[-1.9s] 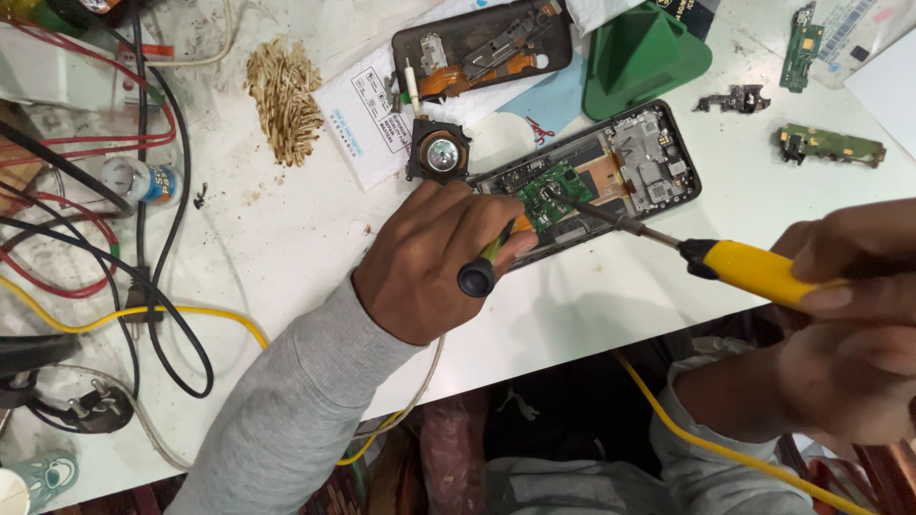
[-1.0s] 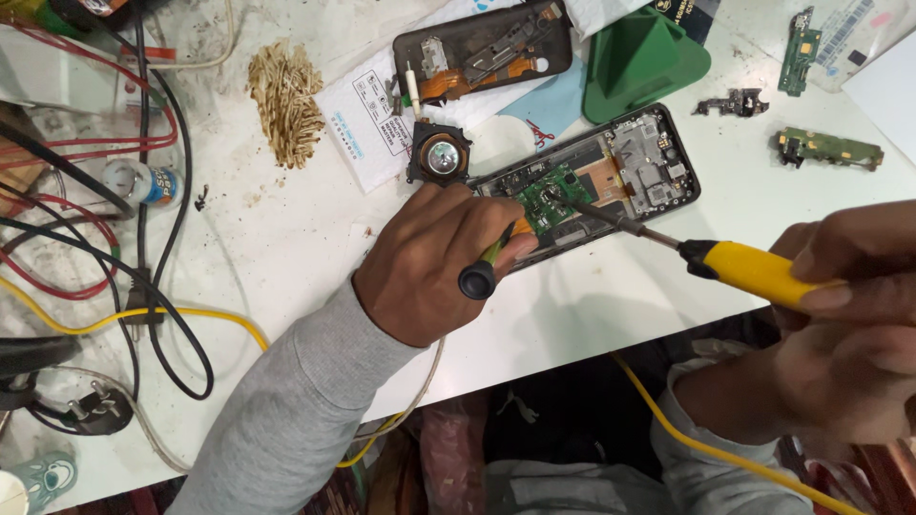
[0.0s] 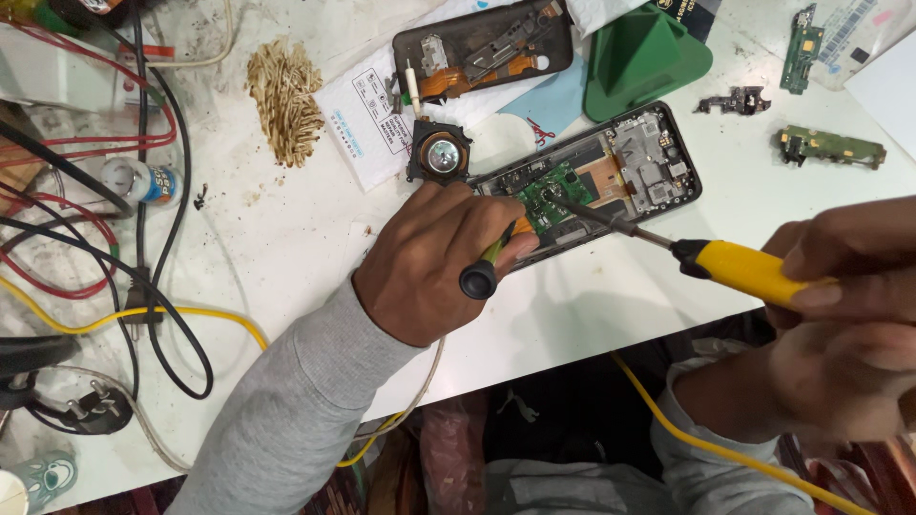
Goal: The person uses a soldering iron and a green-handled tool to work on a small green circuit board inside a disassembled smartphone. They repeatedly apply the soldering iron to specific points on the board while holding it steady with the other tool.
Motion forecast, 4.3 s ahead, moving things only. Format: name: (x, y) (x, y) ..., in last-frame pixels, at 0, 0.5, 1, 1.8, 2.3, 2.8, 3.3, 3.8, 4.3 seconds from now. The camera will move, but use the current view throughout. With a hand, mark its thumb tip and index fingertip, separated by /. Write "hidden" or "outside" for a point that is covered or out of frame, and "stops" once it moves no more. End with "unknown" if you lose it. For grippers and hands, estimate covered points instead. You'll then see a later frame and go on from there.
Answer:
yellow-handled soldering iron: (714, 260) (723, 263) (720, 260) (714, 256) (718, 285) (700, 282) stops
right hand: (892, 342)/(824, 286) (896, 333)/(830, 288) (898, 317)/(830, 282) (894, 336)/(821, 281) (909, 374)/(829, 312) (881, 366)/(787, 313) (883, 372)/(802, 308) (877, 374)/(809, 311) (866, 362)/(805, 312)

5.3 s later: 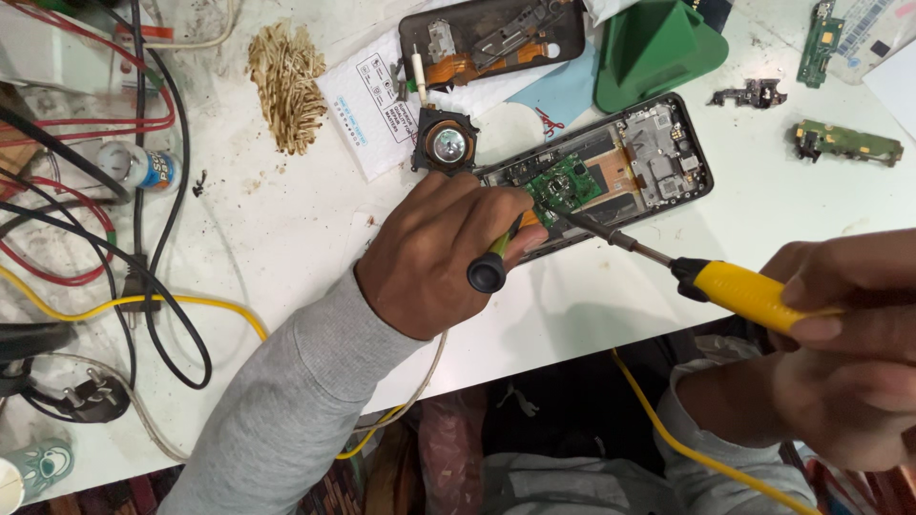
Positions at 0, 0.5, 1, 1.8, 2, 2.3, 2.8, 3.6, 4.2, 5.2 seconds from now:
yellow-handled soldering iron: (713, 282) (712, 285) (708, 281) (712, 280) (713, 277) (753, 275) (755, 277) (751, 278) (754, 276) (770, 275)
right hand: (865, 342)/(821, 307) (878, 374)/(814, 311) (868, 369)/(812, 312) (879, 358)/(822, 310) (885, 357)/(819, 309) outside/(864, 301) outside/(865, 306) outside/(855, 309) outside/(857, 305) outside/(874, 304)

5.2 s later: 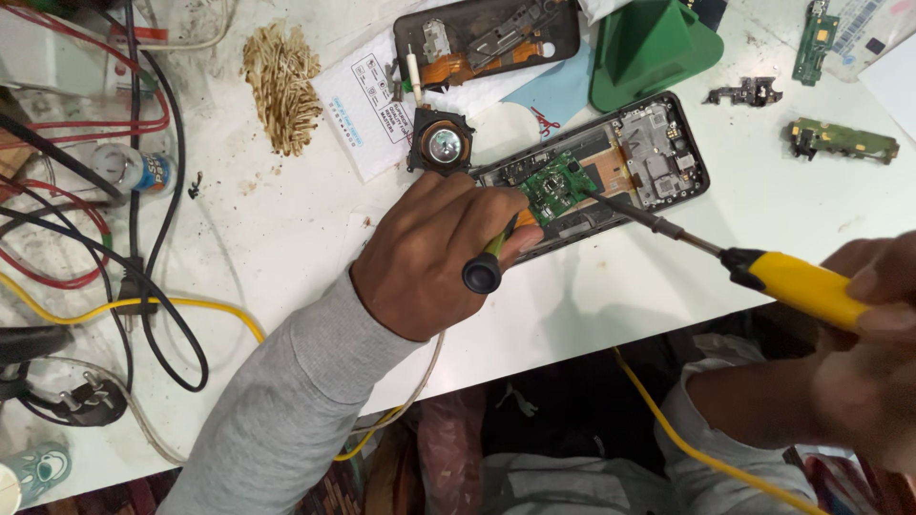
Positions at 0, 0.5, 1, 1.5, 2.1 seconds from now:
yellow-handled soldering iron: (766, 273) (754, 267) (762, 265) (750, 262) (733, 270)
right hand: outside/(870, 302) outside/(855, 304) outside/(872, 295) outside/(849, 295) (909, 340)/(846, 298)

